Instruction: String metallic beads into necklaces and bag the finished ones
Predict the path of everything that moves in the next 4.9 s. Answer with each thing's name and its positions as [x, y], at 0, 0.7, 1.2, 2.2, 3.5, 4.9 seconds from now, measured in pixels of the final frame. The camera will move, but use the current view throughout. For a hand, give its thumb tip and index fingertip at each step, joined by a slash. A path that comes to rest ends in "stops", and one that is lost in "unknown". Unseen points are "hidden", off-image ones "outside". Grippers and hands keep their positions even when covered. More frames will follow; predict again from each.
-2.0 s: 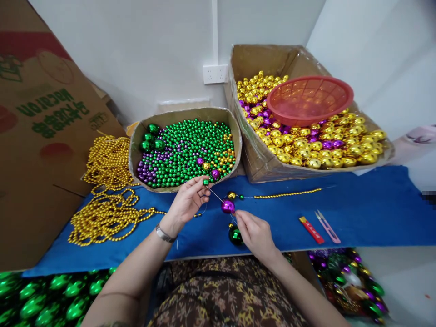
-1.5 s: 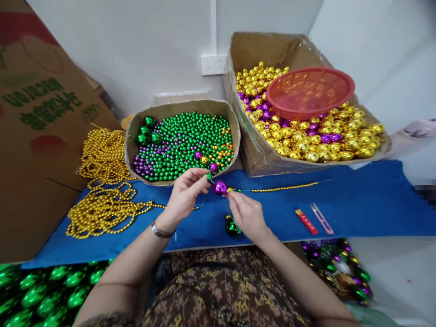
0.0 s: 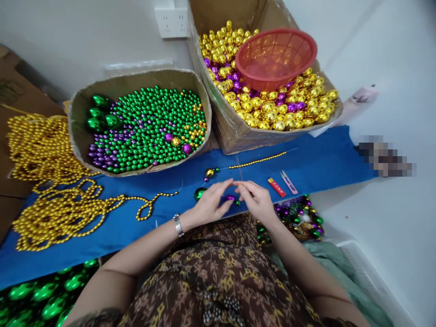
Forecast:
long beading needle: [242, 179] [322, 149] [324, 139] [301, 147] [228, 170] [202, 178]
medium purple bead: [230, 199] hidden hidden [187, 185] stops
small green bead: [237, 203] hidden hidden hidden [182, 192] [182, 192]
large green bead: [200, 194] [201, 173] stops
medium gold bead: [176, 142] [176, 142] [176, 142] [176, 142] [176, 142] [176, 161]
left hand: [231, 200]/[235, 179] [209, 198]/[218, 197] [197, 195]/[203, 195] [182, 196]/[189, 193] [176, 175]/[178, 170] [172, 158]/[175, 150]
right hand: [241, 186]/[233, 182] [294, 167]/[283, 166] [296, 166]/[284, 162] [285, 162]/[277, 160] [238, 186]/[229, 184] [220, 189]/[212, 186]

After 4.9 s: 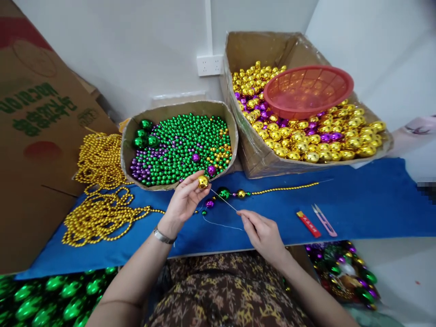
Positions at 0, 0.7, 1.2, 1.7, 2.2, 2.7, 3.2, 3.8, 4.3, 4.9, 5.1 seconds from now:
long beading needle: [226, 203] [226, 208] [225, 210] [224, 210] [224, 212] [225, 211] [221, 205] [219, 201] [218, 201] [220, 201] [221, 204]
medium gold bead: [203, 182] [211, 197] [208, 198] [208, 199] [207, 200] [212, 203] [227, 211] [226, 208] stops
small green bead: hidden hidden hidden hidden hidden hidden hidden [200, 186] [201, 187] [204, 189] [213, 198]
left hand: [200, 180]/[203, 171] [214, 202]/[209, 185] [212, 204]/[208, 188] [212, 206]/[208, 191] [212, 205]/[208, 192] [216, 209]/[214, 194] [193, 180]/[197, 179] [199, 183]/[202, 182] [200, 183]/[203, 182] [203, 186]/[207, 186] [211, 195]/[213, 193]

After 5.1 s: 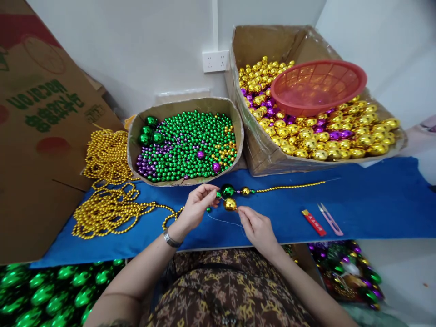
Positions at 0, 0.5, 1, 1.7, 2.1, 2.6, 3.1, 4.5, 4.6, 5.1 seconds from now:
long beading needle: [225, 201] [226, 205] [226, 208] [227, 191] [233, 190] [216, 196] [221, 202] [227, 206] [227, 207] [225, 195]
medium gold bead: [230, 204] [231, 209] [233, 213] [229, 219] stops
small green bead: [218, 194] [225, 204] [229, 210] [239, 218] stops
large green bead: [158, 138] [158, 138] [158, 138] [158, 135] [170, 149] [191, 174] [202, 184] [205, 194] [206, 195] [227, 200]
left hand: [216, 191]/[218, 189] [218, 193]/[221, 192] [222, 201]/[223, 202] [167, 138]/[162, 135] unknown
right hand: [241, 212]/[235, 210] [241, 215]/[235, 216] [242, 213]/[236, 210] [236, 207]/[230, 204] [240, 207]/[235, 204] [234, 214]/[227, 210] [232, 213]/[226, 210] [236, 214]/[231, 213] [236, 215]/[231, 213] [241, 212]/[236, 210]

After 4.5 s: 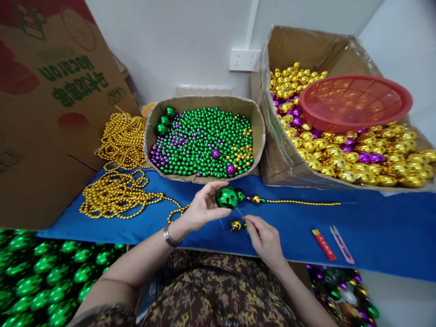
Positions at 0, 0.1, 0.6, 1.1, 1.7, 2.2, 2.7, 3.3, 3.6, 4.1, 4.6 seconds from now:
long beading needle: [239, 212] [239, 212] [238, 199] [240, 197] [239, 197] [247, 197] [247, 197] [247, 194] [246, 195] [244, 199] [250, 207]
large green bead: [227, 198] [227, 199] [243, 206] [245, 204] [245, 205] [252, 204] [251, 205] [252, 203] [250, 202] [248, 205] [249, 206]
small gold bead: hidden hidden hidden hidden hidden hidden hidden [233, 170] [234, 178] [232, 182] [242, 199]
left hand: [230, 212]/[226, 184] [230, 214]/[228, 185] [204, 169]/[206, 167] [203, 167]/[205, 165] [229, 167]/[232, 166] [236, 165]/[237, 164] [231, 167]/[233, 167] [233, 168]/[235, 165] [234, 178]/[237, 172] [232, 182]/[237, 174] [244, 197]/[241, 193]
right hand: [248, 222]/[242, 219] [247, 222]/[242, 219] [253, 220]/[247, 217] [255, 219]/[249, 217] [255, 219]/[249, 216] [262, 219]/[256, 216] [262, 219]/[255, 215] [264, 218]/[258, 215] [262, 218]/[256, 216] [261, 220]/[254, 216] [256, 216]/[251, 214]

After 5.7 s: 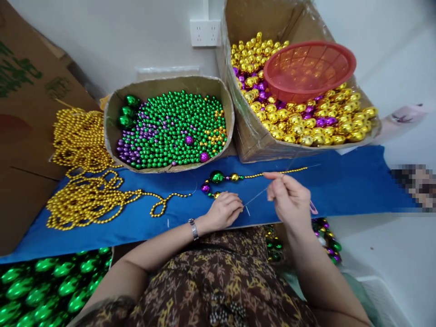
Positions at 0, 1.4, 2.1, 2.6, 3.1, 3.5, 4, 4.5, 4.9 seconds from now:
long beading needle: [292, 163] [355, 146] [277, 162] [236, 168] [218, 182] [220, 182] [220, 186] [220, 190] [220, 192]
medium purple bead: [204, 157] [204, 157] [204, 157] [204, 157] [193, 165] [197, 171] [202, 176] [201, 179] [200, 182]
left hand: [241, 209]/[244, 210] [193, 200]/[199, 198] [178, 188]/[179, 175] [207, 158]/[211, 154] [189, 161]/[198, 156] [195, 167]/[201, 159] [205, 179]/[204, 168] [203, 178]/[203, 169] [204, 181]/[203, 172]
right hand: [270, 181]/[259, 175] [314, 165]/[304, 161] [267, 178]/[261, 170] [247, 186]/[239, 182] [237, 196]/[229, 191] [239, 196]/[232, 190] [233, 196]/[227, 192] [232, 198]/[224, 194] [231, 200]/[223, 197]

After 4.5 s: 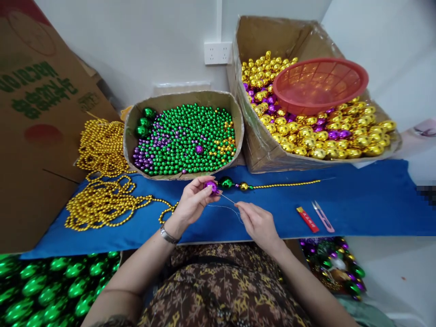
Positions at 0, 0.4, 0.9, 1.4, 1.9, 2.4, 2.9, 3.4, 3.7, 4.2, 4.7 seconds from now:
long beading needle: [229, 200] [229, 202] [230, 204] [229, 204] [226, 200] [229, 195] [229, 190] stops
medium purple bead: [211, 188] [211, 191] [212, 194] [213, 194] [224, 199] [235, 200] [235, 196] stops
small green bead: hidden hidden hidden hidden hidden hidden [211, 175] [212, 175] [213, 175] [231, 188] [229, 188]
left hand: [213, 187]/[213, 178] [215, 191]/[214, 181] [217, 200]/[216, 185] [219, 201]/[216, 185] [216, 196]/[217, 182] [204, 160]/[208, 161] [210, 172]/[213, 169] [211, 173]/[213, 172] [211, 175]/[211, 172] [202, 171]/[202, 168] [185, 170]/[188, 171]

